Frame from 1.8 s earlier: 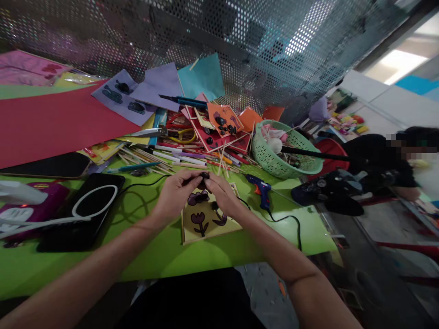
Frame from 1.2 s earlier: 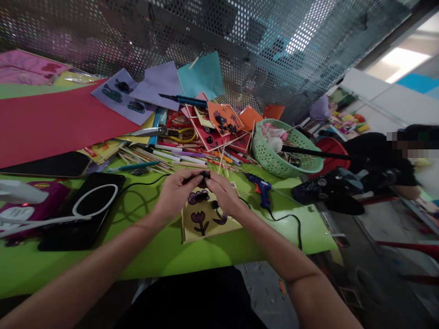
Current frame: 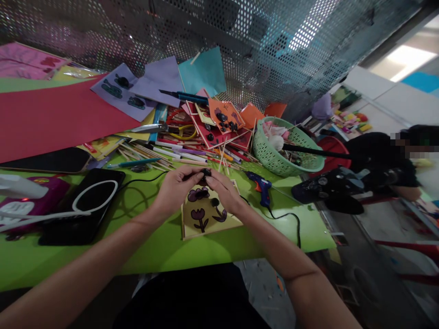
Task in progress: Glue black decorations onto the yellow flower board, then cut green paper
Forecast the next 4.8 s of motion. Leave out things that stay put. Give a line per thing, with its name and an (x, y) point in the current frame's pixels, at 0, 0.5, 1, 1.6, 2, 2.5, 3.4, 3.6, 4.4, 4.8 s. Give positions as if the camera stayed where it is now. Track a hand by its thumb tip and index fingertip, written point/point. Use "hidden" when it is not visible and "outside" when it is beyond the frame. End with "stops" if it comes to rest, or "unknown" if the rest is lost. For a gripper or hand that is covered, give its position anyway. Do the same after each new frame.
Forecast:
left hand: (208, 175)/(208, 174) (206, 175)/(208, 174) (204, 175)/(208, 174) (206, 175)/(207, 174) (207, 174)/(207, 174) (208, 175)/(208, 174) (207, 172)/(207, 170) (205, 170)/(205, 166) (206, 176)/(203, 181) (207, 175)/(202, 180)
right hand: (206, 178)/(197, 179) (205, 178)/(199, 181) (206, 179)/(201, 183) (206, 177)/(200, 182) (207, 177)/(200, 181) (206, 176)/(199, 181) (207, 176)/(214, 180) (209, 172)/(214, 177) (208, 176)/(210, 181) (209, 175)/(211, 182)

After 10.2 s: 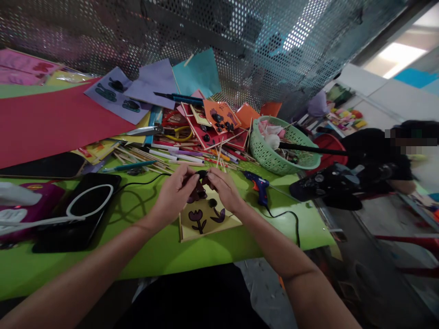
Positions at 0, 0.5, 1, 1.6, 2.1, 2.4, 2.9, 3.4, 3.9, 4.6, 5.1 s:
black coiled paper decoration: (202, 174) (201, 174) (202, 176) (198, 173) (200, 174) (195, 170) stops
left hand: (200, 176)/(195, 181) (200, 175)/(195, 180) (200, 176)/(199, 183) (196, 172)/(194, 179) (198, 174)/(195, 181) (194, 170)/(192, 176) (192, 169)/(193, 171) (191, 168)/(189, 171) (190, 167)/(189, 170) (194, 172)/(195, 167) (195, 172)/(192, 167)
right hand: (208, 173)/(210, 185) (204, 177)/(208, 182) (208, 177)/(209, 185) (209, 173)/(208, 174) (209, 175)/(207, 177) (208, 176)/(210, 178) (217, 173)/(220, 168) (216, 171)/(212, 172) (216, 176)/(224, 175) (310, 263)/(301, 239) (250, 197)/(243, 196)

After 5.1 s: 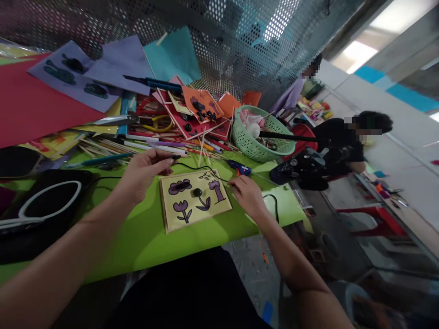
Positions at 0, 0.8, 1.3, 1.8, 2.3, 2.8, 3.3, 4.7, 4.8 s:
black coiled paper decoration: (175, 158) (172, 155) (176, 157) (184, 164) (184, 164) (185, 166) (186, 169) (216, 183) (216, 183)
left hand: (176, 162)/(173, 157) (173, 159)/(172, 156) (176, 161)/(175, 158) (188, 166)/(181, 167) (186, 167)/(183, 166) (185, 170)/(183, 162) (189, 172)/(181, 162) (185, 168)/(188, 157) (185, 168)/(188, 158)
right hand: (233, 185)/(227, 185) (210, 148)/(202, 147) (197, 155)/(195, 154) (189, 164)/(195, 171) (188, 162)/(194, 172) (188, 169)/(187, 165) (191, 173)/(187, 168) (213, 184)/(220, 181) (213, 184)/(220, 181)

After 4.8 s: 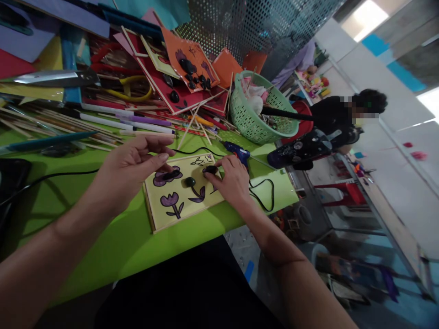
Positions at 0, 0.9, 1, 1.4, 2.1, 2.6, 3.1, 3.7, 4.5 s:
black coiled paper decoration: (211, 170) (207, 172) (207, 172) (207, 172) (189, 169) (178, 159) (169, 150) (165, 147) (156, 143)
blue hot glue gun: (239, 152) (239, 152) (239, 152) (239, 152) (239, 152) (239, 152) (241, 154) (287, 129) (197, 143)
left hand: (171, 155)/(174, 141) (166, 150)/(167, 138) (166, 149)/(167, 137) (164, 149)/(166, 137) (191, 176)/(195, 170) (184, 168)/(181, 163) (173, 158)/(170, 152) (169, 154)/(166, 146) (162, 148)/(159, 146)
right hand: (207, 172)/(215, 168) (212, 171)/(210, 169) (212, 172)/(209, 169) (211, 170)/(208, 167) (193, 169)/(197, 175) (242, 153)/(238, 158) (240, 163)/(246, 163) (265, 151)/(254, 147) (199, 165)/(199, 164)

